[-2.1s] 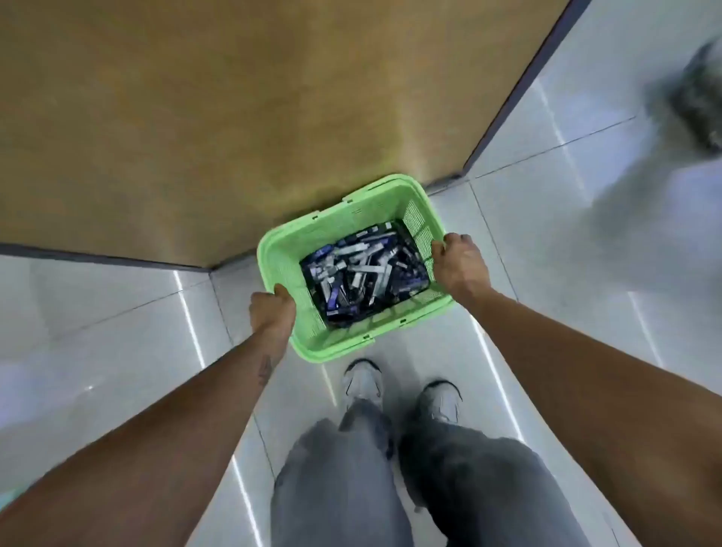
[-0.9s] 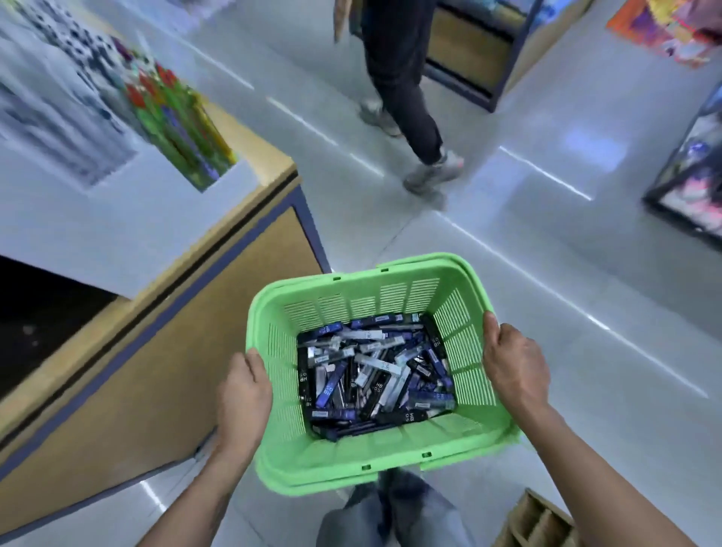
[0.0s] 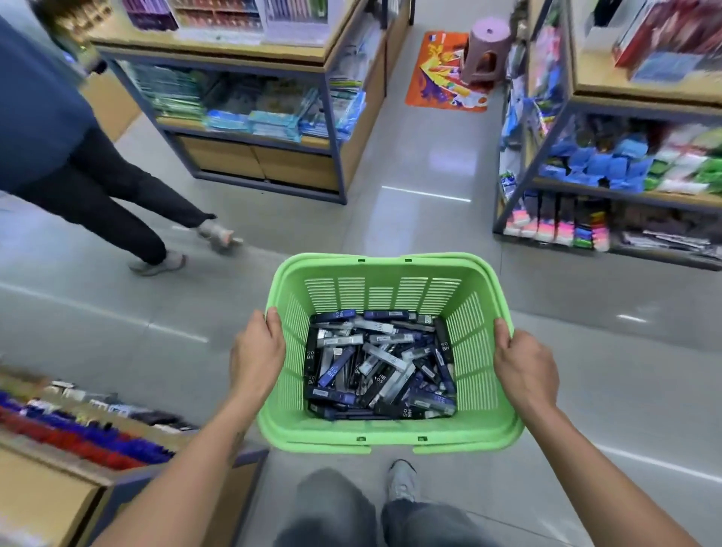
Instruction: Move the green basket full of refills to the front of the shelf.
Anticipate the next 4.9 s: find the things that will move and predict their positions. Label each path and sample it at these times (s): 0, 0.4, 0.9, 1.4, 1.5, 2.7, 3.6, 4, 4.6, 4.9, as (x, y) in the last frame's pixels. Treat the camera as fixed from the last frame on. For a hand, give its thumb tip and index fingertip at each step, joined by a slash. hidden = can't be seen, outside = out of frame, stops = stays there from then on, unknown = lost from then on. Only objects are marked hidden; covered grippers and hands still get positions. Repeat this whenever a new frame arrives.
green plastic basket: (389, 353) (407, 215) (433, 80) outside outside outside outside outside (432, 20) (429, 36)
left hand: (272, 300)/(274, 326) (319, 155)/(318, 179) (372, 31)/(366, 53) outside outside outside outside outside (420, 23)/(423, 30) (415, 39)/(422, 46)
right hand: (506, 314)/(509, 352) (502, 179)/(499, 213) (511, 57)/(507, 81) outside outside outside outside outside outside/(438, 5) (426, 14)/(432, 20)

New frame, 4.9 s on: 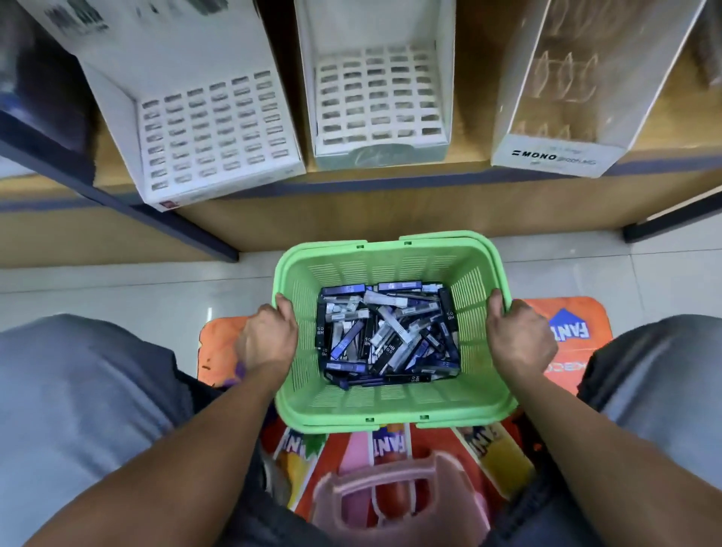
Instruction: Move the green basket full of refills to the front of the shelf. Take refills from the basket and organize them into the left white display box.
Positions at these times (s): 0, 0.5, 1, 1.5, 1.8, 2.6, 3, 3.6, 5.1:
left hand: (276, 295)/(279, 327) (279, 291)/(277, 309) (290, 293)/(277, 284) (345, 329)/(354, 299) (353, 342)/(354, 307) (371, 333)/(340, 292) (373, 333)/(339, 300) (373, 313)/(336, 301) (374, 310)/(350, 289)
right hand: (504, 292)/(508, 323) (496, 288)/(501, 308) (475, 302)/(484, 271) (408, 340)/(402, 312) (395, 346)/(391, 320) (406, 325)/(414, 274) (396, 334)/(406, 285) (365, 326)/(393, 302) (372, 317)/(364, 309)

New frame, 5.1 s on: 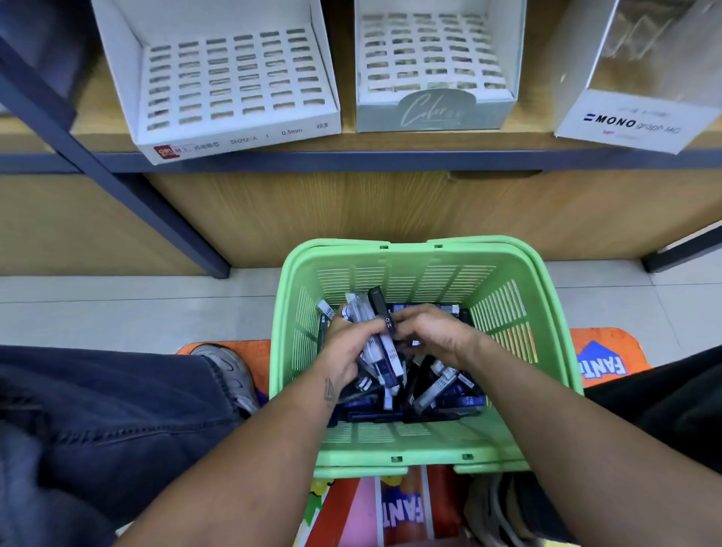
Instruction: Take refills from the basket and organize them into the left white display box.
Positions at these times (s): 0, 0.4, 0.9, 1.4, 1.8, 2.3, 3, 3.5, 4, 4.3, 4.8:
bunch of lead refill cases: (373, 338) (373, 335) (390, 312) (378, 302) (380, 315) (357, 233) outside (9, 28) (50, 35) (59, 31) outside
black lead refill case: (381, 310) (405, 310) (410, 309) (415, 309) (419, 308) (396, 261) outside outside outside outside outside
left hand: (398, 329)/(362, 311) (398, 328)/(376, 322) (420, 306)/(392, 294) (403, 313)/(389, 295) (410, 329)/(389, 317) (391, 269)/(376, 242) (90, 34)/(75, 0) (82, 48)/(40, 23) (112, 51)/(43, 28) (118, 50)/(53, 26) (91, 23)/(64, 10)
right hand: (393, 340)/(383, 331) (411, 331)/(409, 325) (420, 345)/(411, 341) (409, 331)/(389, 333) (416, 328)/(407, 325) (413, 252)/(415, 242) outside outside outside outside outside

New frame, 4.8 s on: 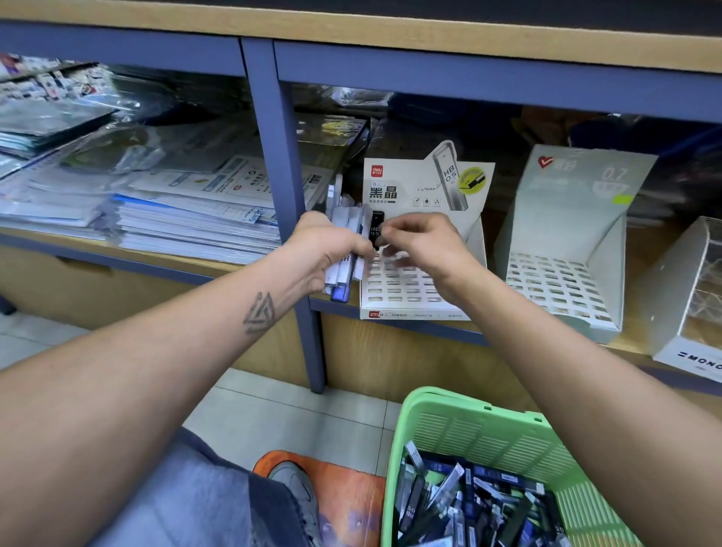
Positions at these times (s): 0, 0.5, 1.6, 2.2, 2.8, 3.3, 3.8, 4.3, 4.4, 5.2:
bunch of lead refill cases: (346, 240) (365, 246) (345, 246) (346, 247) (347, 230) (361, 228) stops
clear lead refill case: hidden (415, 244) (395, 231) stops
blue lead refill case: hidden (365, 283) (345, 284) (347, 283) (355, 260) (392, 244) (414, 227) (421, 233) (419, 231) (414, 228)
left hand: (381, 260)/(358, 244) (406, 268)/(393, 252) (376, 259)/(347, 240) (372, 258)/(345, 239) (373, 242)/(360, 227) (410, 230)/(385, 227) (391, 257)/(374, 240) (387, 247)/(367, 232) (385, 248)/(367, 234) (383, 253)/(367, 235)
right hand: (385, 232)/(380, 234) (414, 228)/(417, 231) (409, 214)/(407, 208) (403, 208)/(399, 204) (380, 261)/(381, 251) (401, 272)/(392, 263) (439, 241)/(432, 229) (429, 219)/(424, 211) stops

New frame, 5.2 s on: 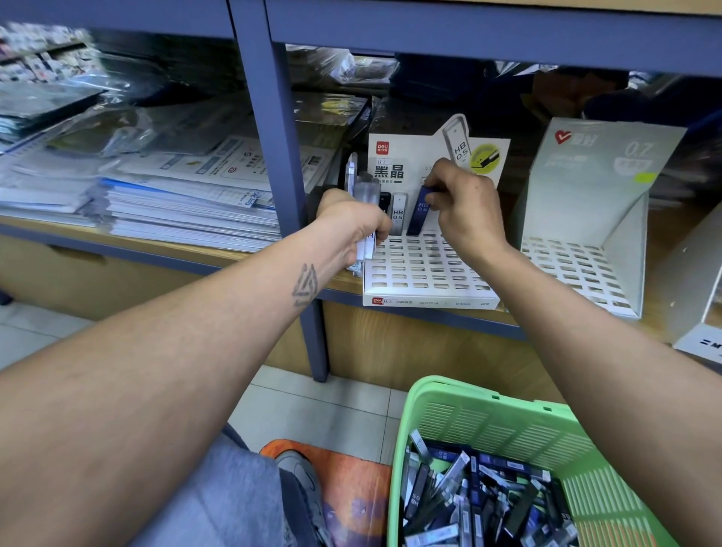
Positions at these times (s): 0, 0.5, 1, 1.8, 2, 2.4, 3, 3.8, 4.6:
bunch of lead refill cases: (362, 215) (364, 216) (387, 225) (374, 217) (360, 218) (357, 221) (356, 225) (371, 219) (359, 217)
clear lead refill case: hidden hidden (400, 244) (441, 231) (436, 212) (405, 215) (398, 220) hidden (405, 210)
clear lead refill case: hidden hidden hidden hidden hidden hidden hidden (393, 220) (426, 209)
left hand: (386, 239)/(369, 220) (388, 236)/(370, 223) (421, 230)/(416, 224) (394, 232)/(395, 217) (379, 233)/(380, 218) (381, 239)/(378, 221) (384, 239)/(375, 221) (422, 208)/(405, 212) (411, 231)/(377, 212)
right hand: (438, 199)/(428, 192) (441, 203)/(421, 191) (409, 254)/(409, 235) (459, 217)/(463, 202) (446, 198)/(452, 184) (416, 199)/(412, 187) (410, 203)/(401, 192) (396, 246)/(396, 221) (438, 202)/(443, 186)

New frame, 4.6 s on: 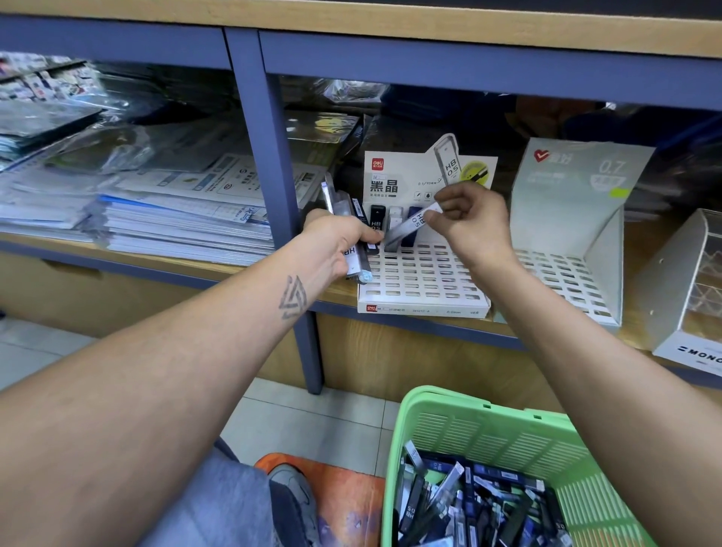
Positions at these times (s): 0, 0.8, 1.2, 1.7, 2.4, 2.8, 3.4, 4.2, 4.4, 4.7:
bunch of lead refill cases: (350, 231) (349, 236) (366, 242) (363, 237) (351, 242) (339, 242) (338, 247) (360, 237) (366, 233) (421, 238)
clear lead refill case: (412, 224) (392, 236) hidden hidden (393, 235) stops
black lead refill case: (363, 222) (365, 227) (391, 231) (417, 224) (403, 230) (381, 224) (373, 231) (379, 222) stops
left hand: (399, 245)/(367, 226) (398, 244)/(363, 230) (407, 254)/(400, 239) (402, 236)/(393, 233) (378, 265)/(368, 251) (362, 257)/(348, 244) (364, 257)/(348, 246) (403, 223)/(388, 231) (408, 210)/(392, 222) (468, 200)/(443, 219)
right hand: (425, 217)/(429, 202) (406, 221)/(389, 208) (389, 227)/(399, 224) (422, 238)/(419, 224) (420, 220)/(416, 207) (391, 208)/(387, 195) (389, 214)/(378, 208) (380, 295)/(382, 262) (396, 294)/(389, 258) (463, 259)/(447, 248)

